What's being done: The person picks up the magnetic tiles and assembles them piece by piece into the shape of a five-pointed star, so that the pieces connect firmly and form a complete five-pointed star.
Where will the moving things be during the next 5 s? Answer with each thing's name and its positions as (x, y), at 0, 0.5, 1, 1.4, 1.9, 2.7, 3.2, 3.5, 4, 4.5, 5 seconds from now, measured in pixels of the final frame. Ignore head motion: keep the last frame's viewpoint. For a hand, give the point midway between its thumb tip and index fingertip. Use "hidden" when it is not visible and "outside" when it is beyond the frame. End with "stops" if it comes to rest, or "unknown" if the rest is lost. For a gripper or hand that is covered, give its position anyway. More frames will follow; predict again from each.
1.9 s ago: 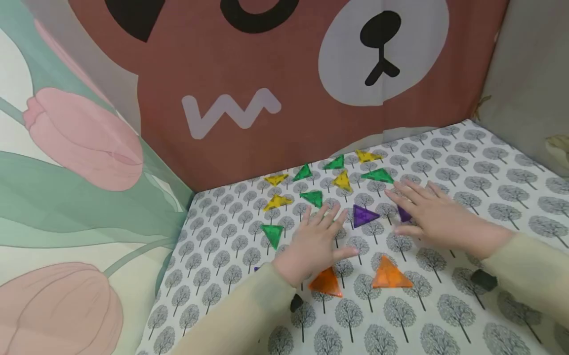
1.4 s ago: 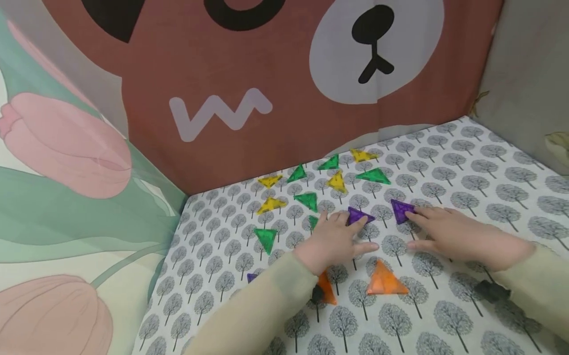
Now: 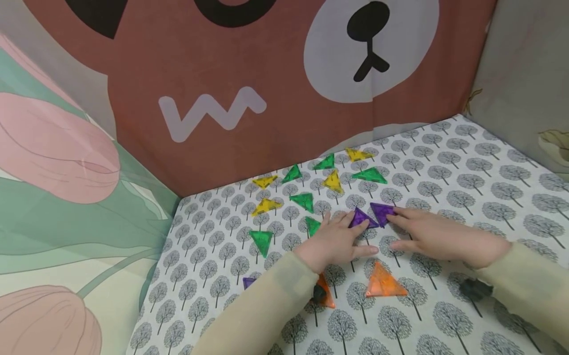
orange triangle tile: (384, 283) (384, 283) (384, 283) (384, 283) (384, 283) (383, 282) (407, 256) (406, 244) (404, 231) (401, 226) (397, 221)

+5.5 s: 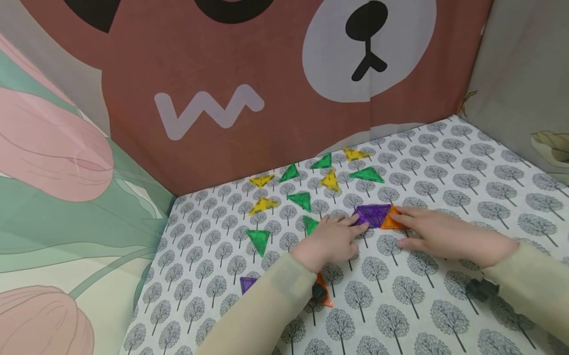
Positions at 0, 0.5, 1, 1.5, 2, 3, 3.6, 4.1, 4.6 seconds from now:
orange triangle tile: (324, 291) (324, 291) (318, 292) (328, 288) (352, 275) (366, 248) (366, 239) stops
left hand: (368, 233) (335, 249) (317, 307) (326, 307) (353, 293) (373, 260) (372, 252) (371, 250) (358, 261)

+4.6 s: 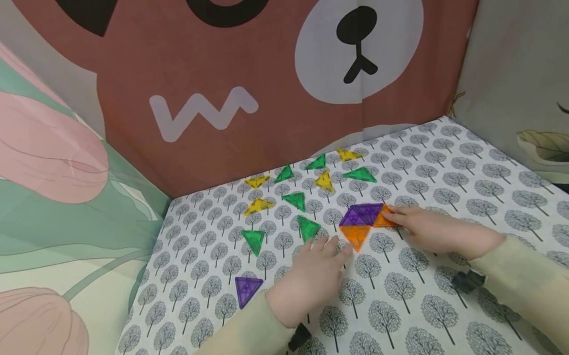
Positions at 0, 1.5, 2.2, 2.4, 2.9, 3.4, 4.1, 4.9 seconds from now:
purple triangle tile: (247, 289) (266, 285) (336, 277) (360, 271) (395, 249) (399, 237) (398, 232) (389, 235)
left hand: (351, 258) (270, 293) (341, 285) (363, 283) (401, 265) (407, 252) (409, 247) (277, 212)

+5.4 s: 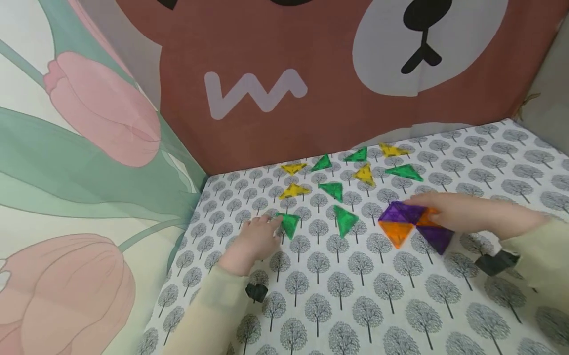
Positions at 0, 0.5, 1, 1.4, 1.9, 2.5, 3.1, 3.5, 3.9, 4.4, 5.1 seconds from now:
green triangle tile: (288, 223) (290, 228) (287, 226) (288, 228) (293, 236) (309, 234) stops
green triangle tile: (344, 219) (343, 220) (342, 220) (339, 224) (333, 230) (327, 231) stops
left hand: (283, 225) (299, 222) (297, 224) (290, 227) (293, 229) (304, 232) (309, 233) (308, 233) (294, 207) (291, 190) (300, 193)
right hand: (417, 211) (359, 224) (358, 226) (355, 230) (348, 236) (342, 238) unknown

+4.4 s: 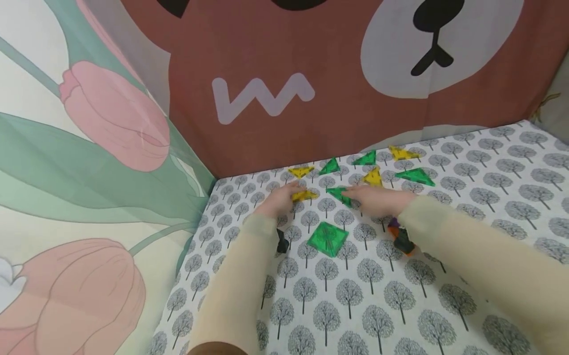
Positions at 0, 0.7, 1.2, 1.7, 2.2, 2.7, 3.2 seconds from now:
yellow triangle tile: (303, 195) (305, 197) (310, 199) (314, 200) (316, 200) (316, 200) (320, 205)
green triangle tile: (339, 194) (339, 194) (334, 194) (327, 196) (325, 197) (325, 197) (330, 201)
left hand: (298, 194) (307, 197) (312, 200) (316, 202) (317, 202) (314, 205) (343, 178)
right hand: (354, 199) (352, 204) (345, 206) (336, 208) (333, 209) (336, 203) (427, 157)

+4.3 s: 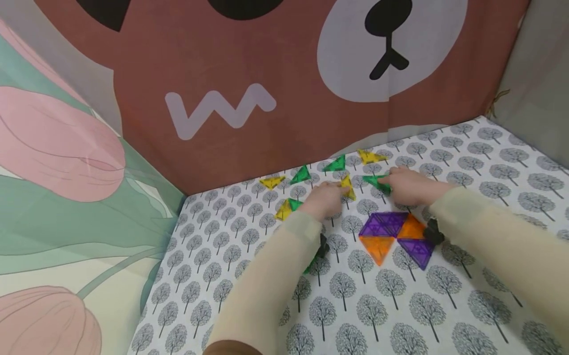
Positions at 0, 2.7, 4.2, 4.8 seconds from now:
left hand: (345, 193) (343, 169) (353, 169) (355, 172)

